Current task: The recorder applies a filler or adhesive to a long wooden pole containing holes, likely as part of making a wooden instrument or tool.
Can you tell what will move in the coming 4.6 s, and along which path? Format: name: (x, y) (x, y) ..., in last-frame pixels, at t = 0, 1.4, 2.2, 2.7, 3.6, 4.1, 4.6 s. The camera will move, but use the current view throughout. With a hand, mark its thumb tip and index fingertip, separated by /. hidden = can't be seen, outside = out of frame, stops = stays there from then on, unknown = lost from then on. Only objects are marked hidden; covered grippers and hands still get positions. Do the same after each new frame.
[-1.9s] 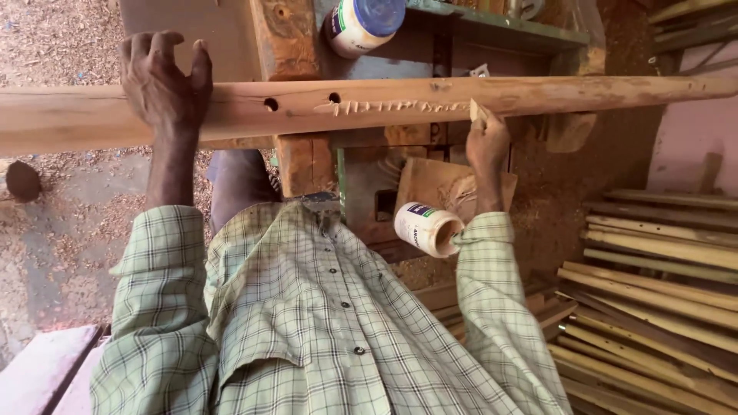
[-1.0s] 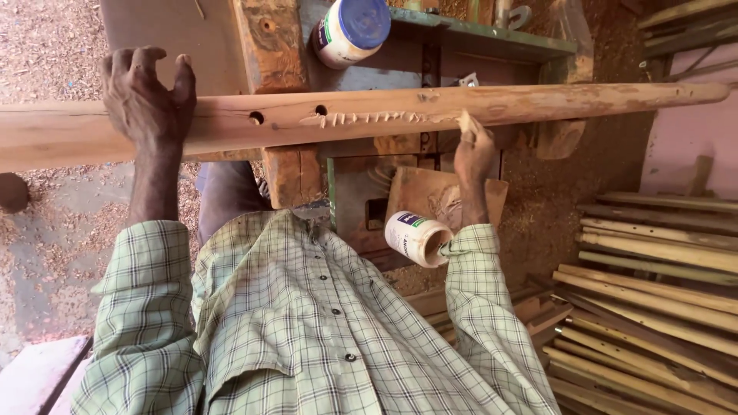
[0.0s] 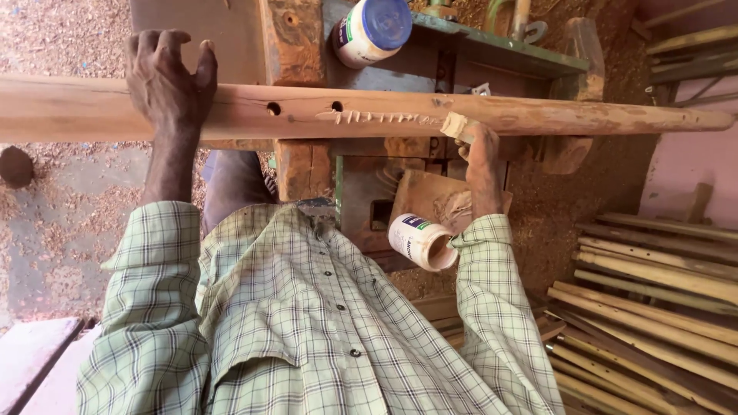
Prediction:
long tapered wooden pole with holes: (371, 114) (355, 116) (358, 112) (356, 113) (347, 100) (331, 72) (313, 50)
small flat putty scraper: (458, 127) (358, 114) (418, 126) (383, 125) (263, 128) (275, 84) (255, 63)
left hand: (197, 54)/(182, 47) (193, 49)/(172, 42) (193, 49)/(175, 41) (196, 47)/(175, 42) (189, 36)/(171, 33) (58, 41)/(40, 33) (71, 41)/(45, 30)
right hand: (476, 125)/(465, 125) (374, 100)/(376, 114) (435, 122)/(426, 122) (400, 122)/(393, 122) (276, 149)/(265, 119) (287, 106)/(274, 82) (269, 80)/(255, 57)

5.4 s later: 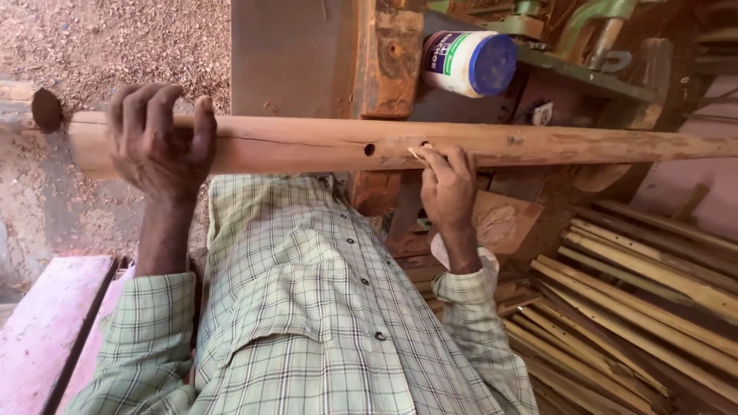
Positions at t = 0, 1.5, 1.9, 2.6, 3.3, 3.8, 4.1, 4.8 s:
long tapered wooden pole with holes: (480, 144) (452, 157) (456, 161) (467, 162) (419, 185) (411, 189) (409, 191) (378, 203)
small flat putty scraper: (416, 153) (465, 144) (483, 140) (395, 145) (345, 174) (333, 168) (326, 174) (283, 168)
left hand: (197, 106)/(177, 96) (190, 108)/(176, 98) (193, 109)/(180, 102) (195, 110)/(180, 106) (112, 114)/(98, 102) (85, 102)/(82, 93) (82, 102)/(83, 93) (76, 115)/(70, 102)
right hand: (430, 163)/(422, 145) (476, 158)/(467, 142) (497, 148)/(488, 140) (399, 140)/(403, 139) (358, 186)/(345, 162) (344, 186)/(332, 163) (337, 185)/(325, 168) (295, 186)/(285, 163)

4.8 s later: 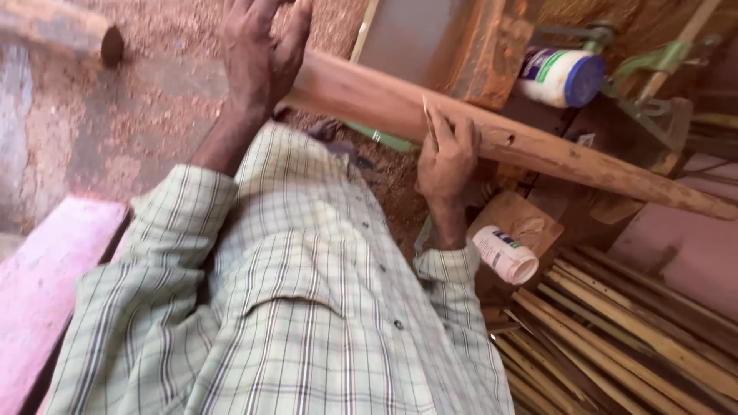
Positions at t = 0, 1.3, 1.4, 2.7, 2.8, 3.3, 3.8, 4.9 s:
long tapered wooden pole with holes: (530, 149) (506, 148) (506, 150) (509, 157) (508, 155) (508, 157) (505, 156) (498, 157)
small flat putty scraper: (427, 111) (376, 122) (386, 101) (409, 89) (401, 86) (394, 89) (377, 102) (417, 114)
left hand: (307, 4)/outside (293, 1)/outside stops
right hand: (431, 130)/(430, 107) (384, 134)/(383, 107) (390, 126)/(387, 102) (422, 102)/(414, 83) (411, 98)/(414, 70) (408, 98)/(419, 84) (376, 118)/(393, 97) (420, 127)/(415, 113)

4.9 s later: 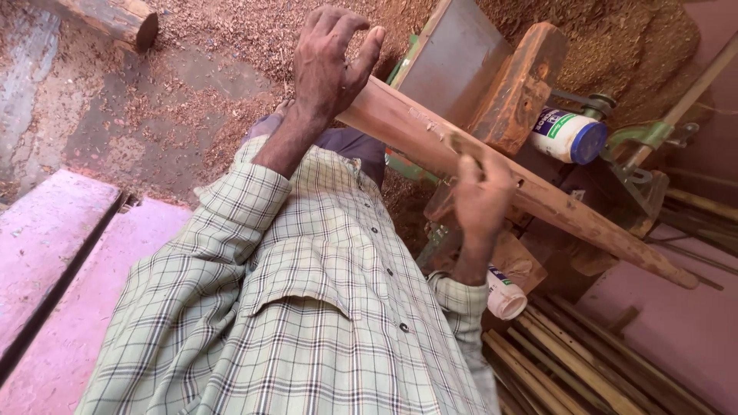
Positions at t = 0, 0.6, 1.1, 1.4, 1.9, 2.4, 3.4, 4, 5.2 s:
long tapered wooden pole with holes: (535, 196) (557, 195) (568, 200) (566, 202) (569, 199) (570, 200) (563, 194) stops
small flat putty scraper: (464, 146) (496, 175) (513, 176) (514, 172) (514, 178) (506, 164) (491, 174) (489, 166) (478, 170)
right hand: (465, 159)/(462, 146) (502, 190)/(517, 185) (518, 187)/(530, 178) (514, 177)/(523, 171) (511, 191)/(528, 174) (512, 175)/(510, 159) (501, 185)/(496, 171) (502, 182)/(503, 169) (488, 184)/(486, 169)

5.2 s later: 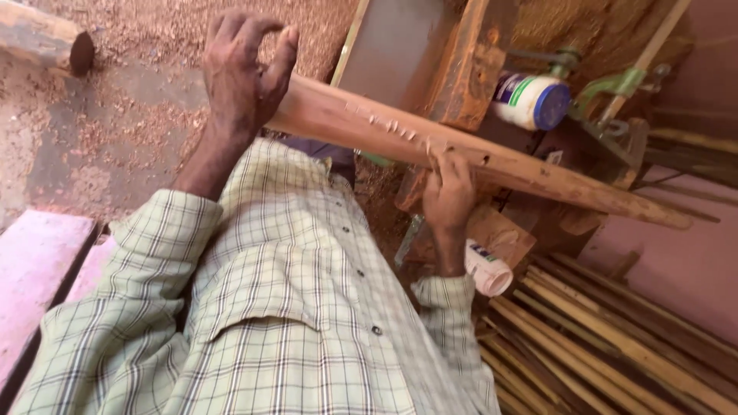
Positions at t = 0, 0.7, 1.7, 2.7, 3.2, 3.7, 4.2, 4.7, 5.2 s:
long tapered wooden pole with holes: (505, 167) (502, 168) (496, 170) (489, 176) (484, 181) (484, 175) (484, 171) (476, 168) (464, 178)
small flat putty scraper: (431, 153) (409, 149) (407, 140) (371, 114) (340, 113) (315, 105) (328, 93) (279, 88) (252, 74)
left hand: (286, 36)/(276, 31) (284, 34)/(274, 26) (283, 35)/(272, 29) (266, 20)/(270, 33) (244, 17)/(262, 34) (217, 38)/outside (201, 52)/outside (190, 56)/outside (180, 56)/outside
right hand: (443, 166)/(439, 151) (421, 167)/(419, 145) (418, 156)/(412, 137) (377, 113)/(380, 110) (353, 122)/(346, 107) (334, 114)/(324, 94) (327, 101)/(319, 90) (299, 94)/(279, 74) (266, 101)/(253, 64)

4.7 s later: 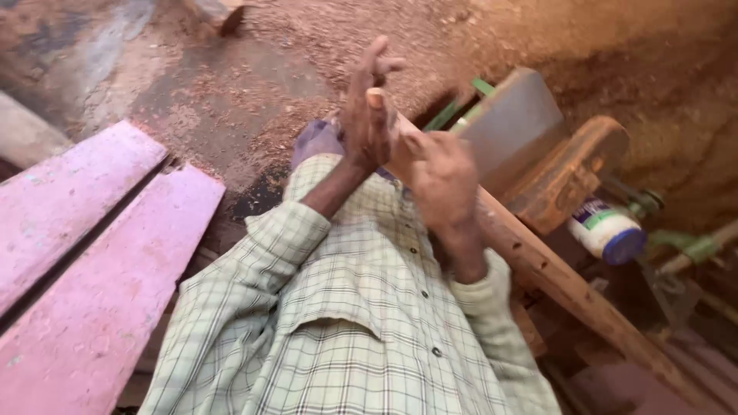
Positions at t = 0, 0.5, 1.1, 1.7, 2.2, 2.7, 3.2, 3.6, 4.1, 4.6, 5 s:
long tapered wooden pole with holes: (553, 276) (541, 280) (545, 298) (558, 308) (562, 303) (568, 301) (578, 298) (588, 311) (572, 300) (580, 312) (573, 302)
small flat putty scraper: (409, 141) (396, 122) (415, 107) (430, 156) (436, 156) (449, 143) (457, 153) (472, 182) (449, 156) (497, 225) (520, 212)
left hand: (370, 97)/(376, 41) (364, 94)/(367, 35) (361, 89)/(367, 35) (363, 83)/(373, 34) (375, 86)/(379, 35) (381, 87)/(387, 40) (382, 83)/(390, 39) (387, 87)/(394, 40) (391, 84)/(396, 40) (398, 83)/(406, 42) (401, 79)/(411, 43)
right hand: (424, 152)/(414, 131) (396, 146)/(399, 115) (445, 118)/(424, 106) (454, 156)/(439, 151) (466, 151)/(446, 151) (480, 132)/(460, 142) (473, 133)/(459, 140) (482, 164)/(477, 173) (461, 132)/(454, 146) (510, 211)/(502, 221) (536, 223)/(521, 215)

